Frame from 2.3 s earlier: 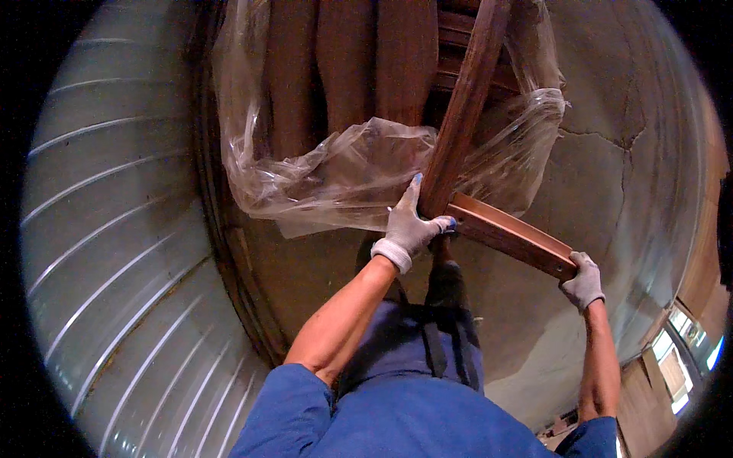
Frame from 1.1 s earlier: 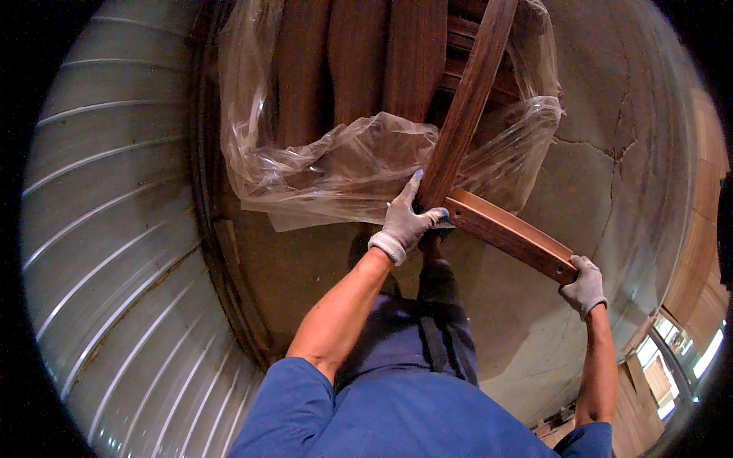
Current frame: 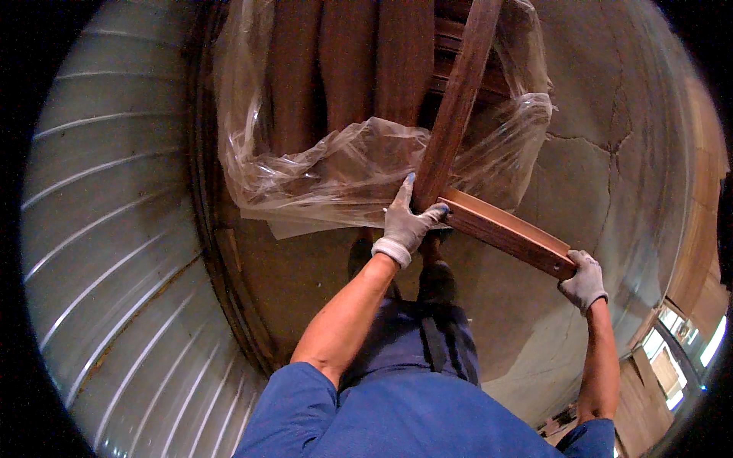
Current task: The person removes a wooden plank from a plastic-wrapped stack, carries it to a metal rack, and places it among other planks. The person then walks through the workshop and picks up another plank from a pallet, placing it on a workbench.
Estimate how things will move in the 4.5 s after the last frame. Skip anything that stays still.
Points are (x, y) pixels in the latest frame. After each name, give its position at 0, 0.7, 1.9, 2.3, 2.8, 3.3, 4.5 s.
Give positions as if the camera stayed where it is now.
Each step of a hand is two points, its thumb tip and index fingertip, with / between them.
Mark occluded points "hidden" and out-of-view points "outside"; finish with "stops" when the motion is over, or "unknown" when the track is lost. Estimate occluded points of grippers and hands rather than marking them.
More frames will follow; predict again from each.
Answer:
short dark wooden plank with holes: (508, 235) (531, 247) (518, 250) (474, 259) (504, 258) (497, 259) (565, 368)
long dark wooden frame piece: (460, 92) (471, 87) (474, 31) (476, 28) (471, 47) (471, 49) (501, 54)
left hand: (442, 203)/(413, 174) (444, 207)/(442, 194) (468, 160)/(445, 111) (473, 152)/(448, 96) (476, 150)/(454, 94) (472, 144)/(449, 89) (501, 195)/(499, 151)
right hand: (566, 279)/(569, 254) (601, 299)/(604, 265) (480, 327)/(545, 267) (464, 282)/(488, 252) (474, 294)/(523, 265) (467, 285)/(517, 253) (551, 369)/(568, 362)

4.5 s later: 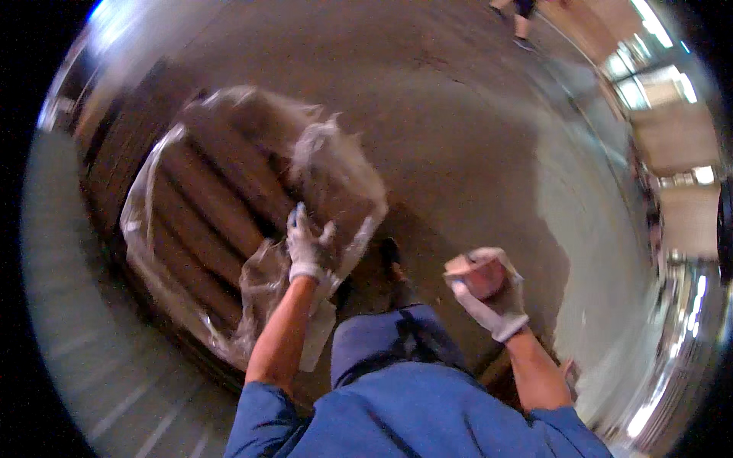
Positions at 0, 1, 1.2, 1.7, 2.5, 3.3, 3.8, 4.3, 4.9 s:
short dark wooden plank with holes: (475, 275) (538, 339) (575, 328) (612, 305) (635, 310) (627, 339) (624, 368) (613, 395) (592, 425)
left hand: (335, 229)/(309, 209) (526, 344)/(540, 324) (557, 325)/(573, 313) (606, 297)/(603, 298) (638, 307)/(626, 312) (630, 338)/(625, 337) (623, 364)/(624, 368) (614, 390)/(616, 397) (603, 418)/(604, 419)
right hand: (461, 289)/(471, 269) (562, 359)/(560, 357) (590, 357)/(583, 350) (620, 334)/(617, 328) (631, 334)/(629, 332) (621, 361)/(619, 360) (618, 386)/(612, 388) (607, 408)/(601, 409) (577, 437)/(575, 433)

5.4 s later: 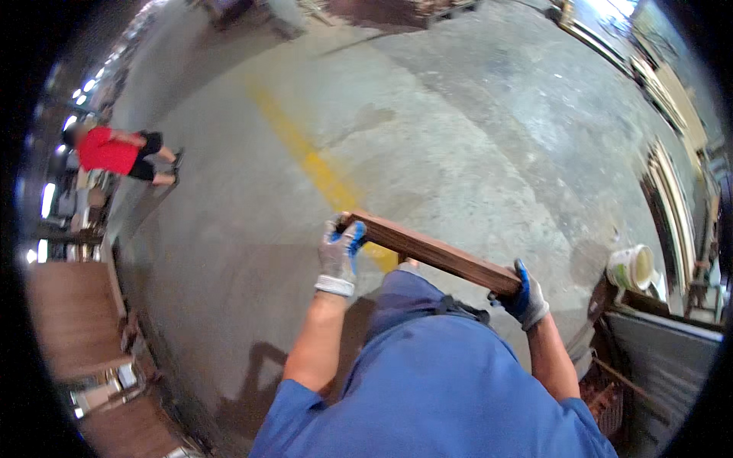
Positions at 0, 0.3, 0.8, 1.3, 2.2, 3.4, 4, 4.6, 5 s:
short dark wooden plank with holes: (433, 252) (433, 174) (447, 84) (435, 34) outside outside outside outside outside
left hand: (358, 225)/(347, 214) (357, 139)/(350, 137) (367, 79)/(365, 85) (373, 49)/(371, 57) outside/(371, 1) outside outside outside outside
right hand: (518, 260)/(495, 269) (520, 198)/(493, 207) (499, 98)/(501, 88) (485, 17)/(469, 28) outside outside outside outside outside

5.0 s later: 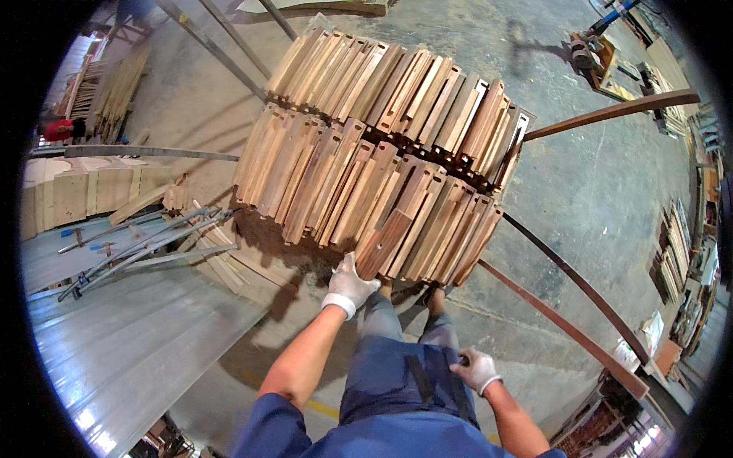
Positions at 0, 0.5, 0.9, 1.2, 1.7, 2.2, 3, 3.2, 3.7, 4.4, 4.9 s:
short dark wooden plank with holes: (377, 252) (381, 215) (380, 202) (381, 208) (376, 212) stops
short reddish-brown wooden plank: (410, 218) (410, 218) (410, 218) (410, 218) (410, 218) (419, 248) (423, 290) (418, 291) (416, 291) (413, 294) (426, 304)
left hand: (377, 284)/(349, 255) (388, 249)/(358, 226) (382, 224)/(361, 204) (412, 230)/(395, 207) (414, 234)/(385, 213) (409, 273)/(396, 247) (414, 308)/(416, 274) (408, 309)/(416, 274) (405, 311)/(413, 275) (405, 314)/(408, 281) (408, 325)/(411, 292)
right hand: (452, 369)/(461, 356) (447, 375)/(455, 371) (445, 377)/(453, 374) (446, 375)/(451, 373) (449, 376)/(452, 375) (451, 322)/(459, 310) (474, 291)/(473, 272) (475, 289)/(475, 270) (470, 287)/(479, 265) (466, 299)/(476, 279) (457, 310)/(471, 276)

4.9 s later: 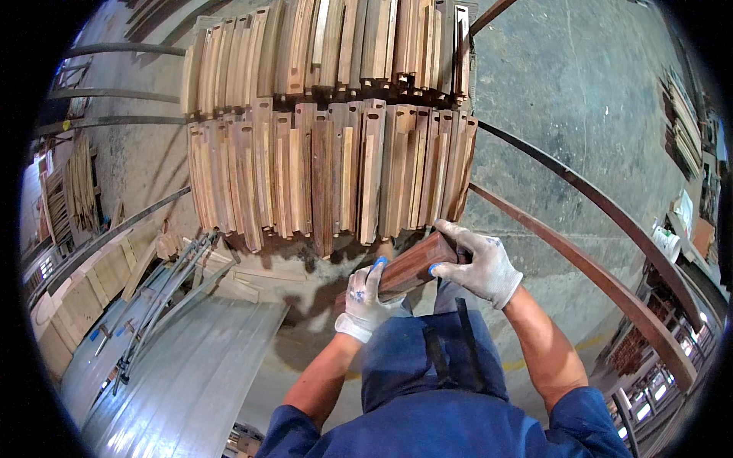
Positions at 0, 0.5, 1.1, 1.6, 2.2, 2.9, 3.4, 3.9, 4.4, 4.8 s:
short reddish-brown wooden plank: (407, 269) (416, 268) (417, 279) (418, 268) (408, 252) (391, 260) (399, 240) (415, 226) (432, 233) (436, 228)
left hand: (399, 294)/(384, 261) (405, 299)/(394, 259) (416, 320)/(404, 271) (420, 309)/(402, 264) (399, 285)/(383, 244) (400, 285)/(382, 245) (407, 282)/(380, 244) (419, 272)/(390, 238) (444, 247)/(425, 207) (448, 241)/(425, 206)
right hand: (437, 274)/(443, 224) (447, 266)/(452, 223) (456, 252)/(459, 222) (455, 237)/(470, 218) (447, 238)/(455, 210) (451, 234)/(452, 204) (428, 237)/(438, 203) (404, 243)/(421, 206) (417, 252)/(413, 229) (420, 238)/(419, 222)

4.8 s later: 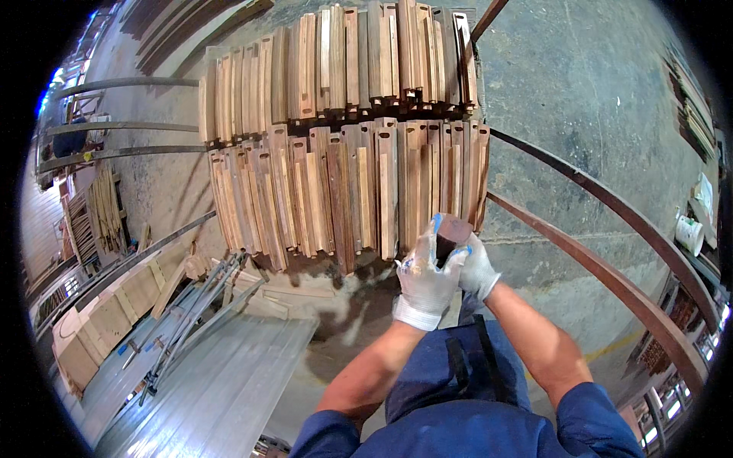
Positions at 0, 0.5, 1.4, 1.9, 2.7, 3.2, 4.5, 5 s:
short dark wooden plank with holes: (340, 203) (340, 203) (340, 203) (340, 203) (342, 195) (344, 245) (381, 283) (380, 264)
short reddish-brown wooden plank: (450, 243) (450, 243) (448, 276) (434, 265) (365, 205) (339, 203) stops
left hand: (463, 254)/(438, 221) (462, 237)/(435, 211) (443, 213)/(436, 206) (434, 200)/(425, 197) (354, 228)/(332, 218) (364, 288)/(342, 262) (382, 314)/(387, 289) (379, 291)/(376, 266)
right hand: (438, 252)/(435, 236) (436, 257)/(438, 243) (432, 255)/(438, 235) (420, 240)/(433, 214) (363, 178)/(389, 171) (345, 209)/(351, 199) (385, 224)/(397, 215) (413, 197)/(407, 201)

